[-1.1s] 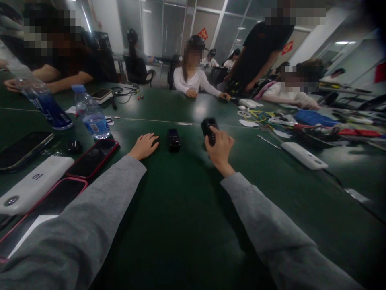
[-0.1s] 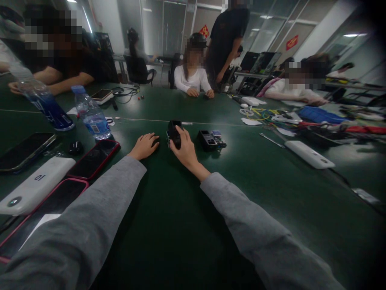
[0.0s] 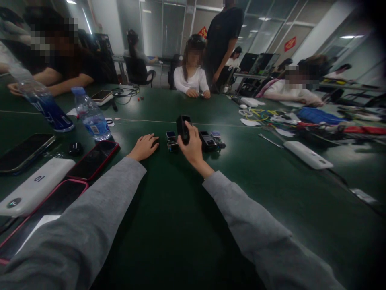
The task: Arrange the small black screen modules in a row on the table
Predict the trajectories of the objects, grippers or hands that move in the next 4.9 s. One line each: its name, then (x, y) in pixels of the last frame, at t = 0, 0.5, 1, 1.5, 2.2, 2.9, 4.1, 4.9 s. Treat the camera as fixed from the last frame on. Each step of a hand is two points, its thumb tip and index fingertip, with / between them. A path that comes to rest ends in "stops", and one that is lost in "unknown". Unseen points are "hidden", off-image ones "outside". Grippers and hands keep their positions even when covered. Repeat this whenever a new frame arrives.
black screen module case: (207, 141) (207, 141) (207, 141) (207, 141) (201, 139) stops
black screen module case: (183, 130) (187, 138) (188, 136) (185, 138) stops
right hand: (180, 138)/(184, 122) (183, 139)/(186, 128) (170, 149)/(167, 137) (184, 140)/(184, 133) (203, 148)/(202, 138) (202, 147)/(197, 140) (203, 146)/(200, 139) (216, 142)/(221, 134)

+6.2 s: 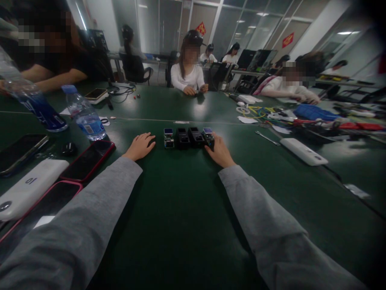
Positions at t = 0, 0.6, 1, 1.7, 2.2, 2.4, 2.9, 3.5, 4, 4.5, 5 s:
right hand: (206, 147)/(212, 132) (206, 146)/(211, 132) (206, 146)/(210, 134) (207, 146)/(207, 139) (208, 146)/(207, 139) (207, 145)/(207, 139) (208, 145)/(208, 139) (208, 145)/(208, 139) (208, 146)/(207, 138) (206, 144)/(209, 137) (207, 144)/(210, 136)

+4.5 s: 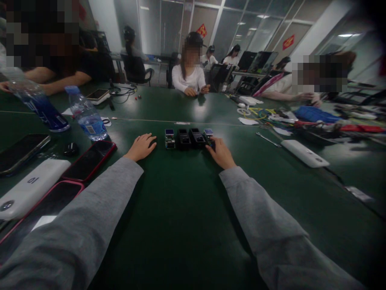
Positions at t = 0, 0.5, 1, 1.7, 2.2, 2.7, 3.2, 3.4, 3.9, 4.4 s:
circuit board with small screens: (209, 138) (209, 138) (209, 138) (209, 138) (209, 138) (209, 138) (209, 138) (210, 139) (224, 159) (223, 157)
right hand: (207, 145)/(209, 138) (208, 145)/(211, 137) (208, 144)/(210, 137) (216, 139)/(213, 136) (207, 146)/(211, 137) (207, 146)/(208, 139) (208, 146)/(209, 138) (209, 147)/(209, 141) (226, 170)/(226, 161) (219, 161)/(229, 149)

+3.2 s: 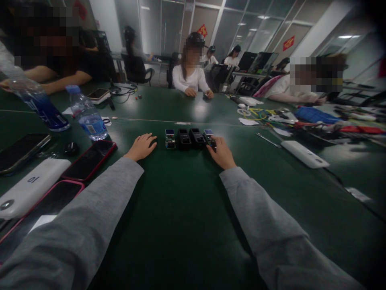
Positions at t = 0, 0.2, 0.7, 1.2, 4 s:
circuit board with small screens: (210, 139) (211, 139) (224, 159) (224, 157) (316, 218)
right hand: (208, 146)/(210, 138) (209, 148)/(210, 141) (226, 170)/(226, 161) (219, 161)/(229, 149) unknown

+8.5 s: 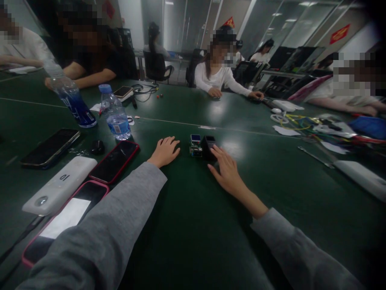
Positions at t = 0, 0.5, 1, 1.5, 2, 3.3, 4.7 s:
black screen module case: (209, 147) (211, 149) (211, 149) (212, 149) (213, 149) (213, 150) (215, 154)
right hand: (211, 165)/(211, 149) (214, 163)/(214, 149) (215, 162)/(212, 154) (216, 162)/(211, 151) (217, 162)/(222, 145) (215, 163)/(212, 150) (214, 164)/(216, 150)

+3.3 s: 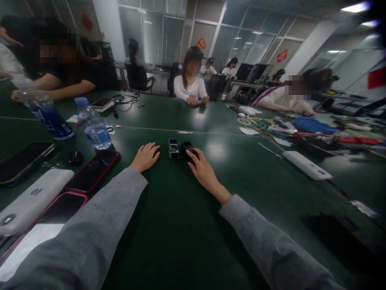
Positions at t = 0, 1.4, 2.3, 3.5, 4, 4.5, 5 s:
black screen module case: (187, 151) (188, 154) (193, 153) (317, 242) stops
circuit board with small screens: (174, 149) (174, 149) (174, 149) (174, 149) (173, 148) (178, 152) (182, 151)
right hand: (189, 162)/(186, 150) (188, 163)/(189, 151) (200, 152)/(199, 150) (266, 213)/(274, 193) (169, 162)/(168, 153) (181, 155)/(180, 151) (182, 154)/(185, 146)

